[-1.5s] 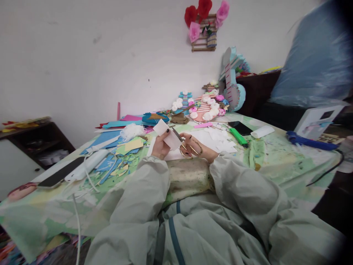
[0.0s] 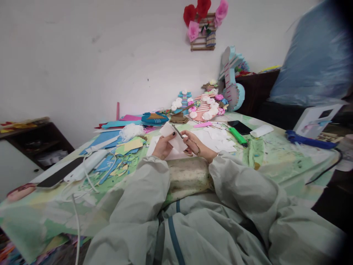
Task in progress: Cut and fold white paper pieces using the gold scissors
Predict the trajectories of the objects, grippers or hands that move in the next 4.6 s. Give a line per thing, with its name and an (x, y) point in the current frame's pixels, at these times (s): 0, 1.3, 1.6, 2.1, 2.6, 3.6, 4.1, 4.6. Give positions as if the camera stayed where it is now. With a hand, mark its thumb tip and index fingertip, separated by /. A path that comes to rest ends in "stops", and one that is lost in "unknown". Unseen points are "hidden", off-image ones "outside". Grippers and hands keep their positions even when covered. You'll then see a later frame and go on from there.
left hand: (176, 133)/(174, 132) (162, 126)/(162, 125) (155, 125)/(163, 126) (164, 128)/(163, 127) (168, 129)/(166, 125) (172, 130)/(169, 127) (171, 130)/(168, 127) (174, 132)/(172, 129)
right hand: (183, 136)/(181, 137) (187, 131)/(177, 138) (188, 130)/(178, 138) (189, 131)/(180, 138) (189, 133)/(180, 138) (183, 135)/(179, 139) stops

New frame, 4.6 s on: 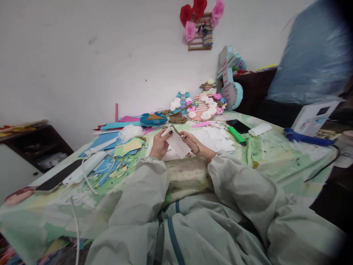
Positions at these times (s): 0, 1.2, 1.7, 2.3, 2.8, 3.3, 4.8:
gold scissors: (186, 141) (190, 136) (190, 134) (193, 131) (193, 131) (190, 135) (186, 145)
white paper piece: (176, 142) (166, 142) (162, 146) (167, 144) (171, 139) (164, 135) (166, 134)
left hand: (172, 132)/(171, 130) (165, 132)/(162, 131) (159, 137)/(148, 133) (163, 129)/(165, 131) (173, 136)/(173, 131) (167, 133)/(165, 130) (167, 132)/(166, 130)
right hand: (179, 135)/(177, 138) (187, 127)/(186, 131) (184, 138)/(188, 135) (184, 132)/(188, 132) (184, 131)/(189, 131) (188, 127)/(185, 137) (188, 129)/(179, 150)

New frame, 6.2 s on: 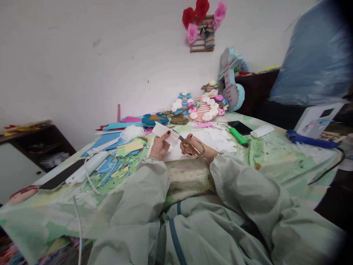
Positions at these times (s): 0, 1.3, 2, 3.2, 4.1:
white paper piece: (166, 134) (172, 137) (172, 136) (174, 139) (175, 139)
left hand: (170, 132)/(166, 128) (178, 136)/(175, 133) (177, 136)/(175, 132) (175, 134)/(172, 131) (175, 133)/(173, 131)
right hand: (189, 133)/(183, 151) (188, 135)/(182, 141) (186, 136)/(181, 140) stops

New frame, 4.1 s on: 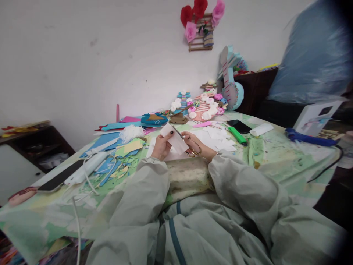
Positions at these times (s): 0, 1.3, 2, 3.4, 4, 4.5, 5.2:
gold scissors: (187, 142) (188, 142) (187, 141) (191, 137) (199, 136) (204, 136) (204, 136)
left hand: (174, 132)/(172, 130) (178, 135)/(177, 133) (178, 136)/(177, 133) (176, 135)/(175, 133) (176, 136)/(174, 135) (180, 139)/(177, 135) (175, 139)/(173, 136)
right hand: (182, 134)/(179, 138) (184, 135)/(181, 137) (184, 136)/(182, 137) (184, 133)/(190, 131) (187, 136)/(187, 140) (183, 141)/(185, 142) (186, 140)/(190, 139)

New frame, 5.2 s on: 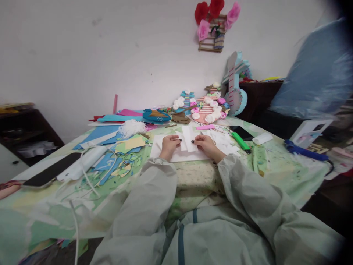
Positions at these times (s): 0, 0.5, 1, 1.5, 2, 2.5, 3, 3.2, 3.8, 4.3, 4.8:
white paper piece: (180, 140) (169, 148) (175, 149) stops
narrow white paper strip: (189, 138) (191, 145) (192, 149) (191, 148) (193, 152) (193, 155) (192, 154) (192, 153) (192, 153) (192, 156) (192, 157)
left hand: (182, 140)/(179, 137) (165, 144)/(163, 139) (180, 153)/(188, 149) (185, 153)/(192, 149) (188, 153)/(189, 154) (192, 156)/(192, 157) (190, 154)/(189, 155) (190, 154)/(190, 155) (190, 154)/(189, 154) (191, 161)/(193, 161) (191, 166)/(195, 162)
right hand: (193, 142)/(196, 141) (194, 144)/(196, 142) (196, 146)/(193, 145) (197, 147)/(195, 144) (198, 154)/(194, 151) (199, 153)/(194, 154) (196, 154)/(191, 150) (195, 154)/(191, 150) (195, 154)/(191, 151) (196, 155)/(193, 153) (196, 155)/(193, 154)

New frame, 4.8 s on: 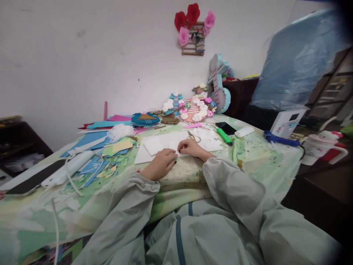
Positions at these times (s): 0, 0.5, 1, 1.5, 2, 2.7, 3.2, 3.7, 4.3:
left hand: (175, 161)/(179, 157) (174, 161)/(179, 155) (178, 163)/(180, 155) (180, 166)/(181, 155) (181, 166)/(181, 156) stops

